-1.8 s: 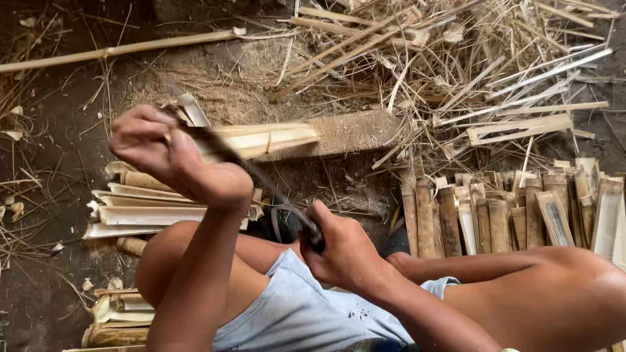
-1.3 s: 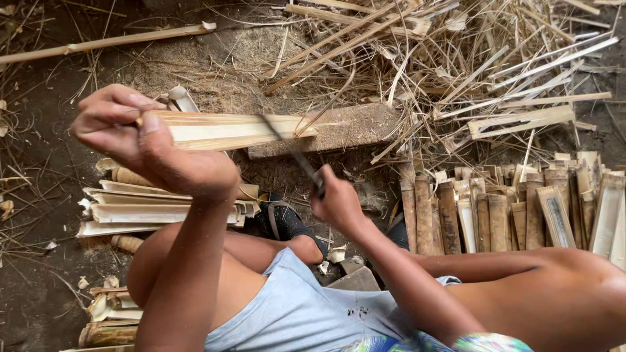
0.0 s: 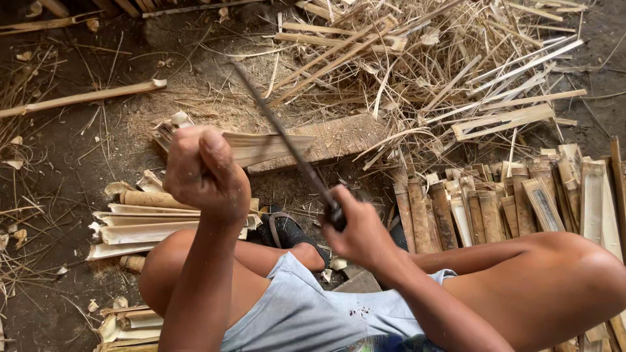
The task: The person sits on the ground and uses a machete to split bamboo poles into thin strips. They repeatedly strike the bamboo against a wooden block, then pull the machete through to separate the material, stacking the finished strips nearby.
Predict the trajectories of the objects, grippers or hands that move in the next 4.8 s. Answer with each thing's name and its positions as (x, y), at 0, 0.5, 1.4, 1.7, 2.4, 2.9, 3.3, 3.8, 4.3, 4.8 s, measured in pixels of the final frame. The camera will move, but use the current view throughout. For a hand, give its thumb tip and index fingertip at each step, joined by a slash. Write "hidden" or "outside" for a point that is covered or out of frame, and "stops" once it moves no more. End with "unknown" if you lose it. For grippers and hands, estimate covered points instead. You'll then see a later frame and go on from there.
machete with a dark handle: (291, 149) (300, 160) (302, 176) (311, 144) (289, 131) (276, 127) (315, 142) (274, 115) (287, 118) (314, 128)
split bamboo slat with a node at one end: (249, 149) (253, 135) (238, 145) (225, 137) (242, 113) (250, 103) (236, 109) (214, 97) (203, 90) (208, 97)
left hand: (203, 136)/(222, 150) (190, 123)/(209, 132) (158, 135)/(196, 144) (133, 122)/(178, 128) (232, 118)/(217, 90) (227, 100)/(210, 86) (220, 89)/(192, 72) (223, 74)/(193, 82) (153, 42)/(144, 67) (161, 58)/(156, 78)
right hand: (324, 221)/(333, 208) (317, 195)/(323, 185) (325, 212)/(331, 201) (336, 188)/(340, 174) (323, 207)/(331, 196) (319, 206)/(326, 197) (333, 191)/(337, 186) (306, 199)/(317, 193) (311, 172)/(315, 170) (329, 171)/(335, 162)

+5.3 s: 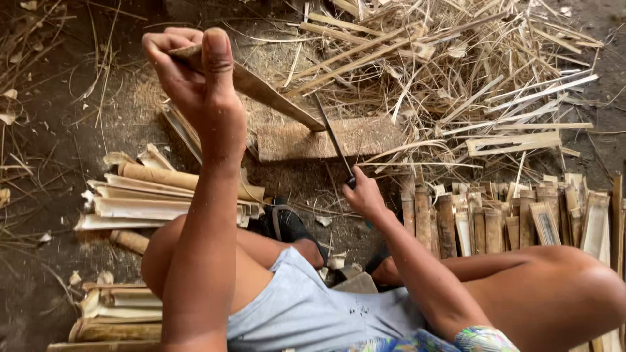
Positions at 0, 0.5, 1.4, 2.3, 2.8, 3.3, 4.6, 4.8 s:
machete with a dark handle: (335, 143) (353, 143) (335, 143) (324, 141) (322, 145) (328, 156) (326, 124) (326, 137)
split bamboo slat with a node at one end: (252, 85) (266, 170) (274, 99) (261, 118) (256, 110) (259, 112) (275, 80) (278, 86)
left hand: (211, 32)/(200, 53) (293, 128)/(319, 159) (216, 58)/(235, 47) (177, 86)/(200, 89) (170, 79)/(197, 85) (169, 84)/(219, 82) (285, 79)/(263, 69) (264, 61)/(246, 65)
right hand: (347, 183)/(352, 177) (348, 189)/(357, 184) (337, 189)/(346, 183) (328, 179)/(339, 167) (332, 192)/(340, 180) (336, 197)/(345, 189) (344, 198)/(353, 193) (340, 192)/(344, 189)

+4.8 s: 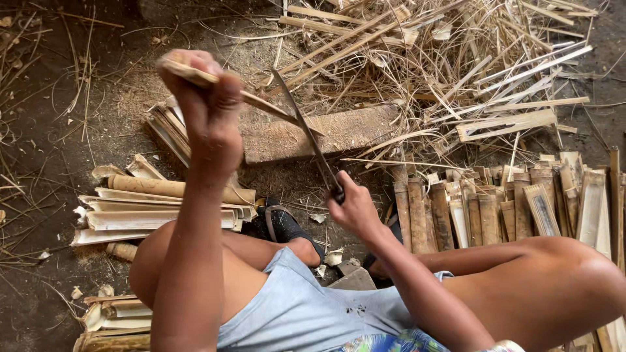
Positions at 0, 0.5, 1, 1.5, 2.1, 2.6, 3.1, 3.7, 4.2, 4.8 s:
machete with a dark handle: (311, 139) (319, 138) (297, 106) (327, 135) (353, 117) (559, 147) (611, 284) (598, 284) (566, 232) (497, 165)
split bamboo slat with a node at one end: (246, 98) (249, 94) (239, 88) (247, 90) (259, 51) (522, 102) outside outside outside outside
heap of bamboo shavings: (432, 59) (432, 59) (432, 59) (432, 59) (432, 59) (432, 59) (432, 59) (432, 59) (432, 59) (473, 61)
left hand: (226, 73)/(209, 78) (239, 78)/(219, 73) (265, 80)/(230, 66) (220, 58)/(191, 54) (288, 68)/(281, 78) (482, 102)/(473, 107) (574, 288)/(559, 285) (453, 175)/(452, 173) (514, 239)/(528, 237) (433, 117)/(460, 100)
right hand: (330, 194)/(334, 191) (335, 192)/(341, 186) (321, 197)/(331, 190) (335, 178)/(341, 169) (395, 162)/(391, 141) (532, 217)/(547, 209) (553, 295)/(570, 312) (587, 297)/(603, 308) (558, 273)/(576, 266) (490, 216)/(500, 210)

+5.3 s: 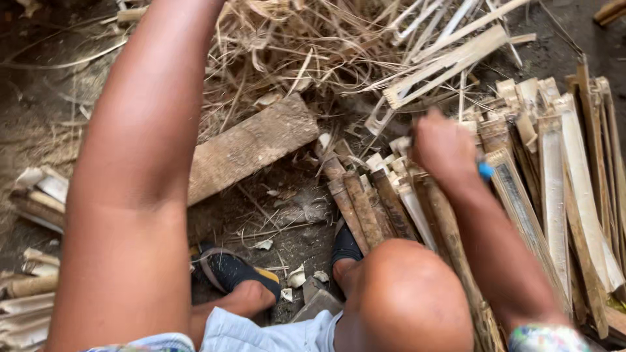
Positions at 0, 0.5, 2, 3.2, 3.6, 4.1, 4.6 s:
machete with a dark handle: (327, 121) (208, 112) (123, 204) (65, 284) (67, 275) (51, 283) (71, 276)
bamboo piece with a white inner face: hidden hidden (150, 215) (178, 221) (178, 209) (188, 204) (190, 204)
heap of bamboo shavings: (265, 54) (121, 103) (224, 99) stops
right hand: (420, 147)/(422, 140) (256, 140)/(261, 118) (203, 295)/(206, 267) outside/(163, 344) (169, 348)/(183, 335) outside/(174, 343) outside/(187, 334)

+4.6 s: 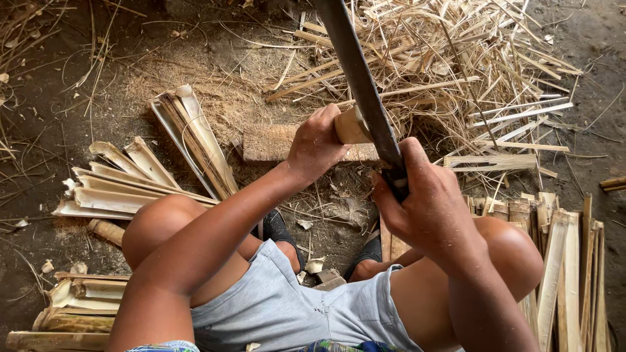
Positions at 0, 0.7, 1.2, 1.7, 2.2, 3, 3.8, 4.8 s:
machete with a dark handle: (364, 93) (359, 80) (317, 93) (324, 156) (306, 143) (305, 134) (306, 94) (283, 127)
bamboo piece with a white inner face: (350, 125) (334, 121) (323, 116) (362, 165) (311, 105) (287, 90) (281, 86) (280, 122)
left hand: (349, 136)/(339, 126) (301, 61)/(287, 62) outside/(297, 27) (330, 97)/(305, 110) (312, 79)/(303, 91) (277, 48)/(287, 53) (263, 14)/(279, 20) (264, 124)/(252, 114)
right hand: (376, 179)/(397, 167) (375, 159)/(395, 147) (356, 166)/(366, 151) (339, 187)/(346, 174) (319, 179)/(326, 169) (306, 165)/(315, 160) (312, 166)/(320, 168) (299, 200)/(309, 192)

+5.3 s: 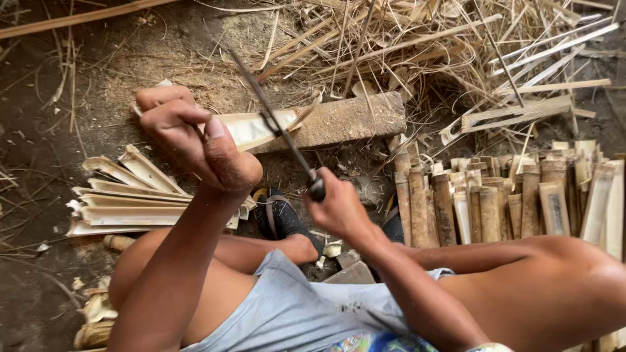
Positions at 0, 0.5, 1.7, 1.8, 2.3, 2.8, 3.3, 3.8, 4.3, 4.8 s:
machete with a dark handle: (274, 119) (276, 129) (277, 126) (267, 124) (285, 133) (269, 133) (307, 137) (327, 143) (285, 116) (309, 130)
bamboo piece with a white inner face: (245, 130) (221, 130) (252, 137) (250, 131) (236, 118) (256, 133) (246, 133) (244, 114) (260, 107) (251, 104)
left hand: (217, 126)/(197, 115) (187, 117)/(169, 109) (220, 111)/(228, 125) (212, 106)/(221, 123) (171, 83)/(189, 98) (231, 124)/(229, 142) (206, 119)/(212, 137) (203, 76)/(222, 77) (248, 77)/(227, 87) (238, 72)/(215, 77)
right hand: (308, 202)/(313, 194) (314, 185)/(318, 178) (305, 208)/(317, 200) (309, 211)/(318, 203) (314, 186)/(320, 178) (329, 215)/(338, 208) (332, 188)/(335, 183) (343, 188)/(349, 186) (309, 198)/(319, 191) (328, 180)/(335, 176)

